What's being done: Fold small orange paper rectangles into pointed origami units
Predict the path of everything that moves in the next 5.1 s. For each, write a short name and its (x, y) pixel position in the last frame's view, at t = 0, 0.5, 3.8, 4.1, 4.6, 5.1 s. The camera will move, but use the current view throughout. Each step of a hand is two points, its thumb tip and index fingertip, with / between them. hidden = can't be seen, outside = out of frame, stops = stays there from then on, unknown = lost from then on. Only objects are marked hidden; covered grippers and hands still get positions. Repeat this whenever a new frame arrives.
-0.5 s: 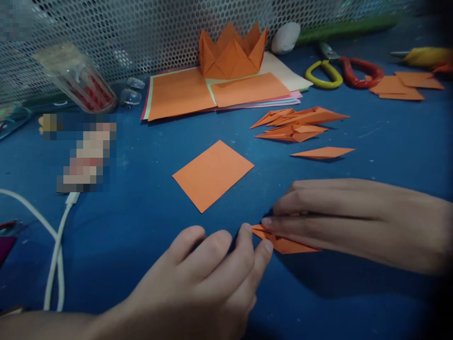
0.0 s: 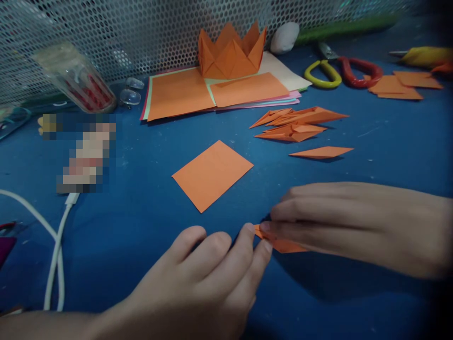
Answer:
pointed orange origami unit: (282, 242) (281, 241) (253, 236) (251, 235) (250, 234) (247, 234)
left hand: (251, 268)/(256, 248) (250, 265)/(259, 247) (248, 250)/(250, 254) (247, 239)/(231, 247) (244, 232)/(233, 246) (237, 225)/(227, 248)

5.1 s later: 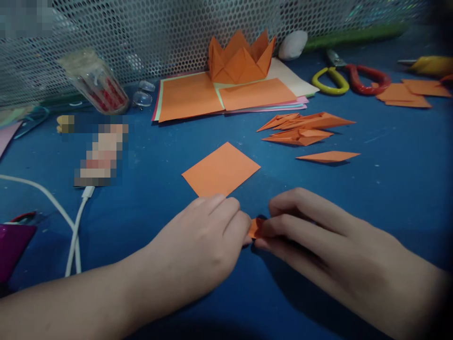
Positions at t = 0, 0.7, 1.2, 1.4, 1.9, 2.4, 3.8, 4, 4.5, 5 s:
pointed orange origami unit: (255, 229) (253, 226) (252, 227) (252, 228) (250, 228) (252, 230) (249, 230) (250, 230) (262, 232) (268, 231)
left hand: (247, 219)/(234, 242) (242, 218)/(231, 242) (222, 221)/(225, 236) (223, 220)/(236, 239) (245, 224)/(237, 228) (229, 218)/(239, 229) (238, 228)/(227, 253) (233, 225)/(225, 252) (225, 229)/(220, 256) (210, 247)/(227, 250)
right hand: (263, 224)/(272, 249) (261, 223)/(268, 243) (257, 219)/(267, 233) (251, 220)/(254, 225) (254, 221)/(255, 237) (252, 223)/(251, 234) unknown

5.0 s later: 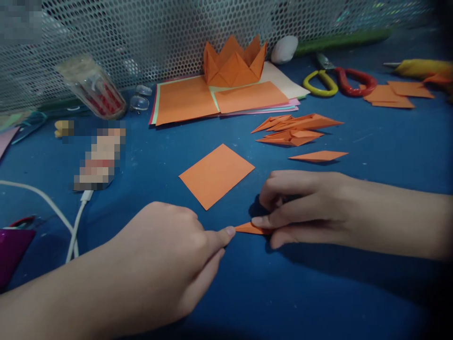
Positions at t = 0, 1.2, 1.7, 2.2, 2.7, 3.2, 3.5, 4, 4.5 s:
pointed orange origami unit: (259, 229) (256, 252) (300, 166) (332, 166) stops
orange paper sheet: (217, 175) (217, 175) (217, 175) (216, 174) (218, 180) (219, 170) (259, 198) (235, 220) (233, 213)
left hand: (206, 246)/(222, 249) (237, 244)/(242, 266) (244, 223)/(234, 177) (209, 191)/(224, 173) (241, 211)/(234, 167) (214, 185)/(220, 167) (271, 206)/(253, 200) (236, 190)/(233, 191) (255, 223)/(260, 221)
right hand: (264, 244)/(256, 241) (256, 247)/(276, 278) (294, 148)/(305, 178) (287, 164)/(289, 162) (254, 187)/(242, 182) (252, 191)/(236, 159) (257, 179)/(280, 162) (274, 213)/(235, 214) (244, 208)/(257, 208)

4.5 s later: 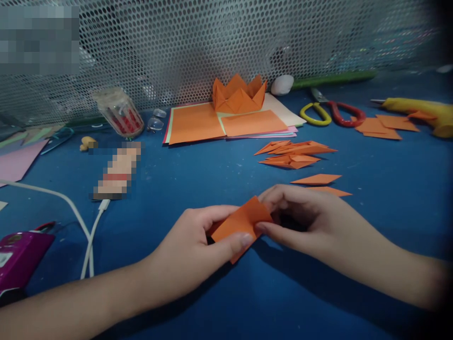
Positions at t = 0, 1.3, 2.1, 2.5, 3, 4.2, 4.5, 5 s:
orange paper sheet: (241, 227) (252, 233) (253, 231) (254, 236) (273, 254) (251, 218) (239, 208) (262, 245)
left hand: (261, 236)/(265, 236) (248, 232)/(236, 247) (257, 245)/(249, 249) (256, 252)/(263, 231) (242, 261)/(278, 241) (215, 216)/(253, 195) (216, 217)/(236, 176) (229, 243)/(264, 220)
right hand: (250, 223)/(262, 224) (244, 226)/(279, 247) (248, 233)/(285, 255) (250, 235)/(279, 258) (258, 251)/(279, 264) (250, 237)/(269, 245) (251, 227)/(268, 211) (264, 225)/(267, 247)

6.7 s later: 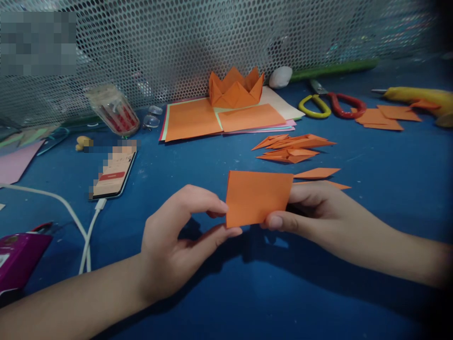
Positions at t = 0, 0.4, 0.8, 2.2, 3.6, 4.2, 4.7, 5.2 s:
orange paper sheet: (258, 198) (255, 200) (254, 205) (252, 260) (261, 256) (262, 256) (264, 255) (263, 231)
left hand: (239, 225)/(229, 217) (235, 220)/(231, 220) (238, 230)/(235, 220) (233, 221)/(250, 228) (236, 238)/(250, 233) (220, 264)/(248, 240) (241, 284)/(252, 251) (275, 305)/(252, 236)
right hand: (257, 224)/(242, 226) (256, 218)/(236, 216) (256, 220)/(241, 221) (244, 213)/(256, 229) (261, 216)/(254, 211) (267, 221)/(265, 228) (263, 227)/(269, 230) (266, 222)/(261, 236)

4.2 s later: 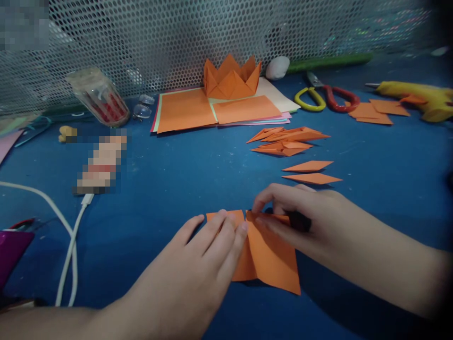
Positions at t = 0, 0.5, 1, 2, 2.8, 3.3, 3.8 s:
orange paper sheet: (253, 249) (255, 247) (255, 224) (274, 224) (251, 226) (249, 225) (246, 224)
small orange paper rectangle: hidden hidden hidden (224, 228) (198, 197) (201, 201) (201, 201)
left hand: (211, 258)/(240, 233) (232, 277)/(244, 244) (265, 296)/(243, 229) (240, 329)/(248, 244) (244, 238)/(220, 210) (221, 247)/(237, 237) (234, 249)/(237, 235)
right hand: (259, 214)/(257, 222) (255, 220)/(260, 223) (258, 215)/(253, 229) (263, 231)/(261, 236) (281, 234)/(253, 250) (276, 219)/(256, 238) (273, 215)/(242, 230)

